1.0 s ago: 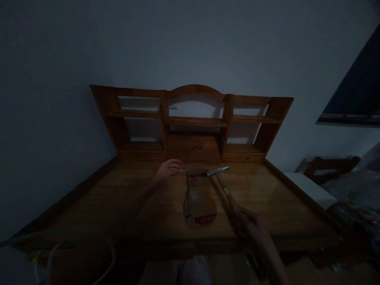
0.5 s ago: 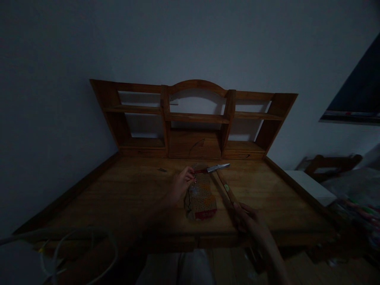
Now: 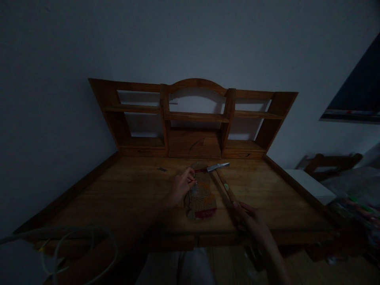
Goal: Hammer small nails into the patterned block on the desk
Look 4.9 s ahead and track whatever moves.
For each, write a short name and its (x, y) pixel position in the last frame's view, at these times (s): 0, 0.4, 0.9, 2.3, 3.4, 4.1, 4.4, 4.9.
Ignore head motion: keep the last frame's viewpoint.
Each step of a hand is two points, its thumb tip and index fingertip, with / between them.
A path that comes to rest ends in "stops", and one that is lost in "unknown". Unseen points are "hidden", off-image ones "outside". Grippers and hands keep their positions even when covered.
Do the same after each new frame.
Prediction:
wooden-handled hammer: (226, 187) (228, 185) (219, 191) (215, 191) (215, 191) (214, 190) (217, 188) (229, 181)
left hand: (197, 182)/(195, 176) (196, 182)/(192, 176) (197, 183)/(193, 176) (197, 184)/(192, 175) (196, 185)/(192, 179) (196, 184)/(192, 175) (195, 184)/(192, 177) (161, 166)/(159, 165)
right hand: (236, 204)/(234, 212) (235, 205)/(231, 206) (243, 217)/(240, 204) (235, 215)/(235, 205) (235, 215)/(235, 205) (233, 215)/(234, 205) (233, 209)/(233, 203) (240, 199)/(237, 200)

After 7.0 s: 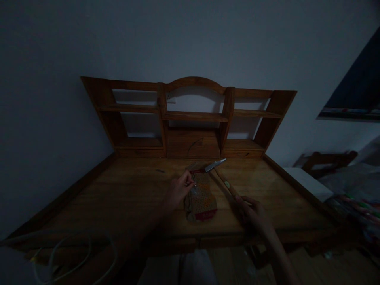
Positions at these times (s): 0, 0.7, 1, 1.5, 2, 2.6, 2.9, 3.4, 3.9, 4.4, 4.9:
wooden-handled hammer: (226, 184) (225, 185) (225, 185) (225, 185) (225, 185) (227, 185) (221, 192) (217, 195) (219, 190) stops
small metal nail: (194, 184) (194, 185) (195, 185) (195, 186) (196, 187) (195, 188) stops
right hand: (239, 198)/(235, 203) (238, 198)/(235, 202) (238, 198)/(235, 202) (238, 198)/(235, 202) (238, 198)/(235, 201) (240, 202)/(238, 200) (242, 218)/(243, 206) (240, 220)/(240, 207) (242, 219)/(243, 206) (239, 220)/(241, 208) (240, 221)/(242, 214)

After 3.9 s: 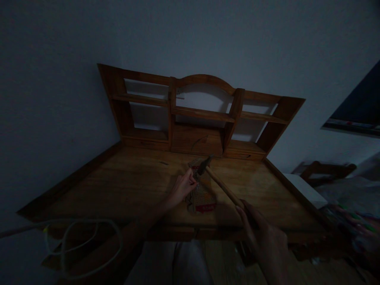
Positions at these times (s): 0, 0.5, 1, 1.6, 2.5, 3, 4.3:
wooden-handled hammer: (222, 186) (221, 187) (223, 188) (225, 189) (221, 191) (230, 184) (230, 183)
left hand: (197, 184)/(193, 180) (197, 184)/(194, 182) (198, 184)/(197, 180) (199, 183)/(199, 184) (199, 183)/(198, 184) (200, 183)/(198, 183) (161, 159)/(159, 158)
right hand: (242, 214)/(243, 202) (239, 214)/(241, 204) (239, 215)/(241, 210) (243, 215)/(251, 215) (239, 212)/(247, 210) (242, 202)/(244, 210) (240, 198)/(241, 210)

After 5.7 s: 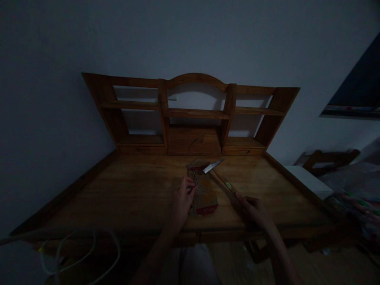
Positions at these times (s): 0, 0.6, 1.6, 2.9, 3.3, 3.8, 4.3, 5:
wooden-handled hammer: (225, 184) (225, 184) (229, 184) (228, 187) (223, 189) (220, 192) (222, 192) (224, 191)
right hand: (239, 197)/(244, 210) (238, 197)/(242, 209) (240, 196)/(242, 209) (247, 214)/(256, 209) (246, 215)/(254, 210) (245, 217)/(252, 212) (245, 219)/(253, 213) (247, 219)/(255, 210)

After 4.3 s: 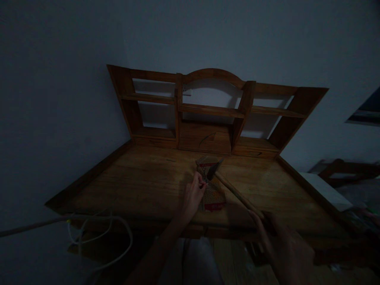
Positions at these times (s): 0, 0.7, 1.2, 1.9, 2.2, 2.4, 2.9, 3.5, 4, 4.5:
wooden-handled hammer: (233, 190) (235, 190) (232, 191) (250, 180) (255, 178) (262, 178) (258, 179) (256, 180) stops
small metal nail: hidden hidden hidden (170, 160) (171, 161) (175, 164) (185, 173) (200, 186) (207, 185) (207, 184)
left hand: (205, 184)/(203, 182) (205, 184)/(203, 182) (205, 184)/(204, 181) (170, 157)/(168, 156) (169, 161)/(168, 160) (168, 157)/(167, 159) unknown
right hand: (257, 219)/(264, 215) (258, 220)/(267, 213) (254, 222)/(262, 215) (262, 202)/(260, 205) (264, 201)/(261, 205) (268, 202)/(263, 204) (264, 202)/(261, 205) (264, 200)/(260, 205) stops

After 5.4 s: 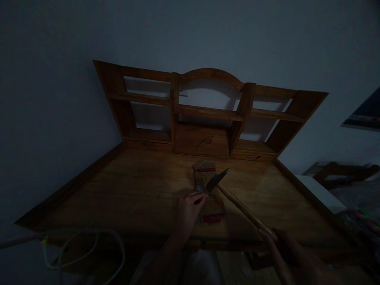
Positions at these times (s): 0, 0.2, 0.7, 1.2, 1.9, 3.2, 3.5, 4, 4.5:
wooden-handled hammer: (237, 201) (233, 205) (235, 207) (244, 205) (235, 205) (242, 196) (244, 198) (242, 195) (233, 206)

